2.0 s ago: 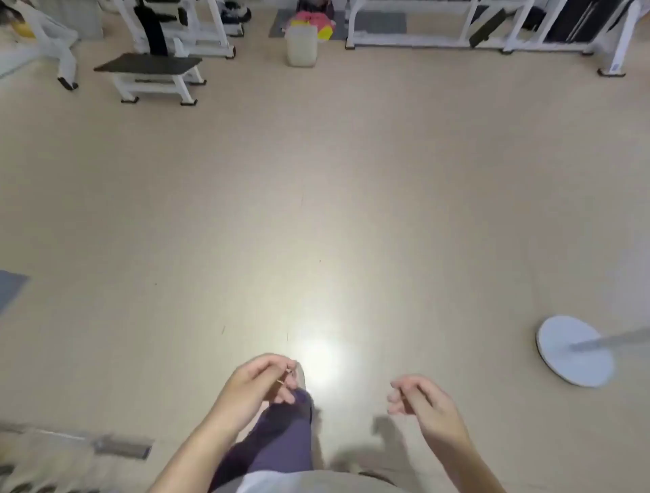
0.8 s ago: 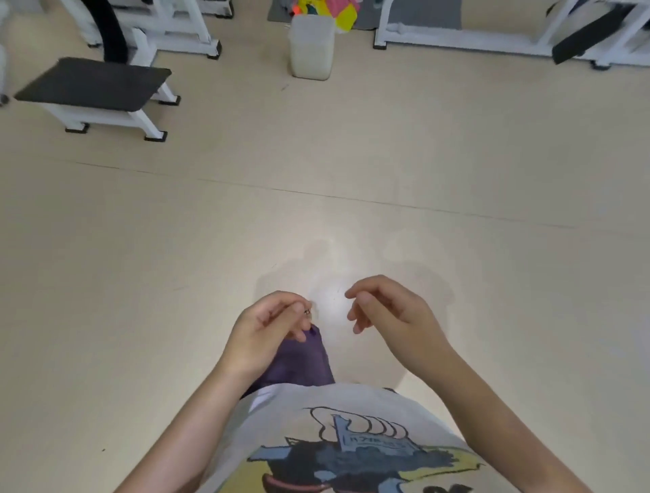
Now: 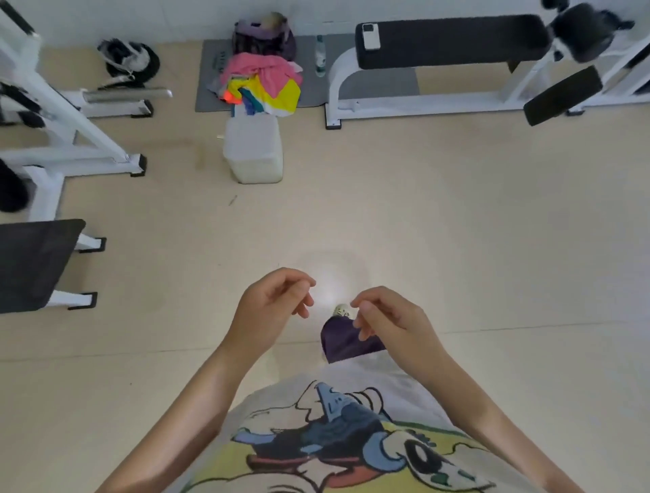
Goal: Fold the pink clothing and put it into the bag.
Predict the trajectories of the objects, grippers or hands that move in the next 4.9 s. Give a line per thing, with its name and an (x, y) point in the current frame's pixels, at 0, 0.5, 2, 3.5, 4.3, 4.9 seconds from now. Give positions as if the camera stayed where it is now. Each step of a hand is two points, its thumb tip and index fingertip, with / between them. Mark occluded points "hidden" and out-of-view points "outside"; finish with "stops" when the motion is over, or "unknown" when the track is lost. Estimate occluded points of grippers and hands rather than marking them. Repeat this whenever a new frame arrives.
pink cloth: (260, 69) (260, 69) (260, 69) (239, 29) (242, 19) (232, 18)
left hand: (301, 286)/(314, 290) (264, 76)/(273, 67) outside (229, 13)/(226, 10) outside/(225, 8) outside/(229, 3)
right hand: (364, 305)/(354, 309) (301, 15)/(293, 22) outside (244, 2)/(245, 2) (242, 5)/(252, 8) outside/(244, 2)

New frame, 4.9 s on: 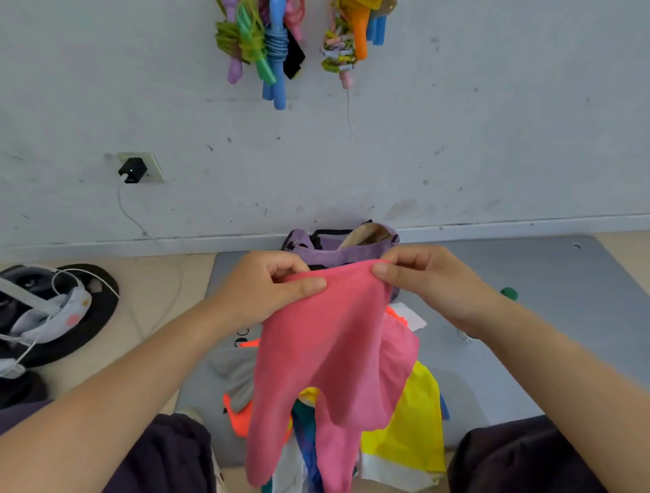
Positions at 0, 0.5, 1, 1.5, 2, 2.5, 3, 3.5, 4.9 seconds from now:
pink cloth: (325, 341) (369, 311) (323, 334) (318, 367) (320, 353) (314, 376) (330, 353) (318, 346) (370, 367)
left hand: (324, 280)/(314, 288) (280, 297)/(272, 298) (300, 275)/(297, 284) (337, 305)/(340, 302) (342, 322)/(345, 303) (324, 308)/(319, 319) (348, 310)/(330, 318) (284, 269)/(280, 238) (331, 306)/(338, 308)
right hand: (373, 268)/(380, 286) (411, 264)/(413, 279) (373, 306)/(368, 306) (343, 338)/(336, 326) (340, 328)/(327, 328) (339, 336)/(348, 335) (348, 319)/(334, 308) (357, 300)/(350, 290) (337, 311)/(337, 311)

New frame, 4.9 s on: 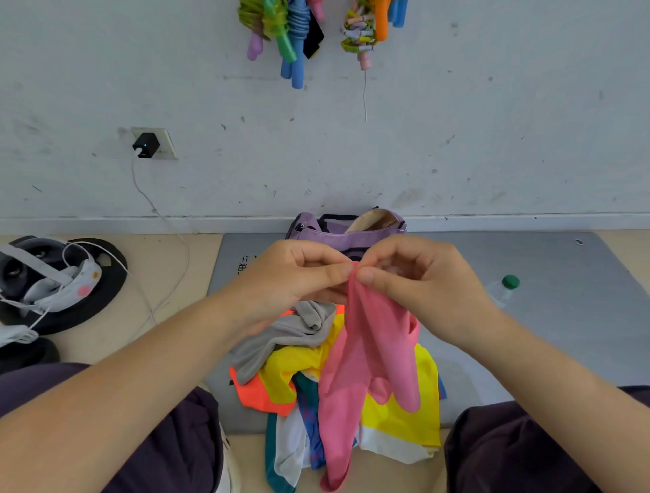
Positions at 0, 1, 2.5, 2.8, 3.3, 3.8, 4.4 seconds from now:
pink cloth: (384, 330) (360, 349) (344, 290) (349, 273) (346, 292) (341, 270) (323, 340)
left hand: (352, 270)/(357, 274) (337, 271)/(339, 270) (287, 241)/(288, 248) (279, 241)/(284, 241) (274, 232)/(276, 228) (257, 218)/(261, 223) (334, 265)/(328, 262)
right hand: (358, 274)/(359, 272) (369, 304)/(372, 297) (431, 243)/(424, 244) (437, 233)/(430, 231) (429, 239)/(425, 241) (423, 240)/(430, 245) (365, 281)/(357, 277)

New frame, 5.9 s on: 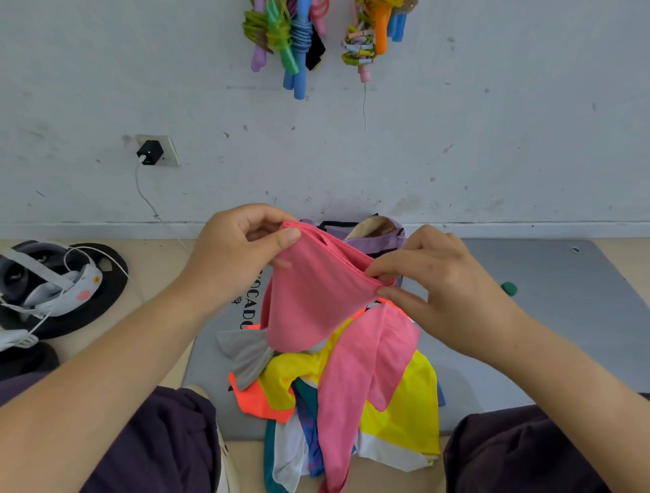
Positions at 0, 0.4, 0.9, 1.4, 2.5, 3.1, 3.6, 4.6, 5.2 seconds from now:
pink cloth: (315, 290) (325, 303) (341, 291) (343, 301) (403, 285) (357, 325) (334, 355) stops
left hand: (292, 234)/(297, 227) (299, 241)/(305, 239) (301, 235)/(311, 236) (322, 255)/(330, 250) (367, 175)/(391, 186) (342, 317)/(342, 314) (317, 349)/(310, 346) (310, 360)/(299, 379) (309, 325)/(304, 325)
right hand: (381, 295)/(374, 276) (373, 303)/(373, 303) (402, 259)/(404, 257) (386, 267)/(386, 234) (459, 193)/(402, 220) (376, 299)/(372, 307) (359, 328)/(363, 328) (362, 373)/(374, 381) (349, 326)/(358, 328)

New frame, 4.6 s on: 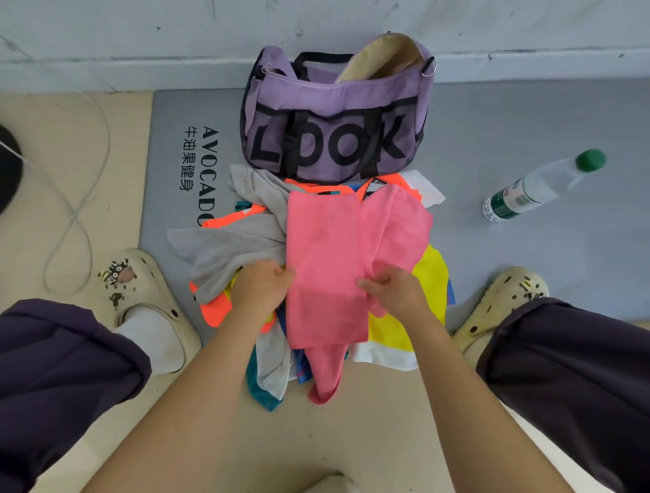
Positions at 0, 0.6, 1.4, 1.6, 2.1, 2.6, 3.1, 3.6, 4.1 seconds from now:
pink cloth: (326, 269) (322, 263) (325, 283) (326, 272) (322, 263) (320, 264) (319, 260) (319, 259) (316, 246)
left hand: (290, 268)/(277, 292) (287, 220)/(281, 221) (305, 319)/(292, 293) (297, 292)/(299, 291) (293, 297)/(285, 305) (292, 278)/(291, 288) (291, 269)/(287, 277) (324, 299)/(315, 292) (310, 296)/(310, 264)
right hand: (358, 281)/(374, 290) (343, 221)/(355, 223) (356, 321)/(367, 304) (357, 291)/(356, 294) (350, 286)/(365, 295) (348, 276)/(362, 291) (347, 271)/(354, 269) (344, 271)/(354, 267) (327, 275)/(332, 267)

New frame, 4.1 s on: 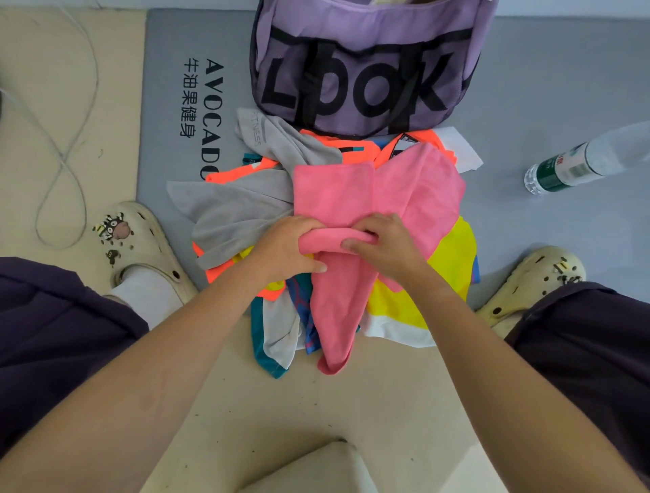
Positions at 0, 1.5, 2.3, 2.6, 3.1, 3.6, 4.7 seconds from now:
pink cloth: (334, 211) (432, 56) outside (361, 28) outside (334, 48) (271, 33)
purple duffel bag: (370, 66) (371, 29) (361, 46) (352, 28) (351, 36) (339, 49) (345, 47)
left hand: (324, 267)/(326, 231) (354, 39)/(348, 23) (341, 83)/(320, 30) (324, 53)/outside (310, 66)/(288, 5) (302, 56)/outside (285, 76)/(254, 3)
right hand: (344, 245)/(350, 237) (421, 63)/(438, 82) outside (368, 48)/(378, 21) outside (339, 71)/(361, 72) (282, 45)/(289, 54)

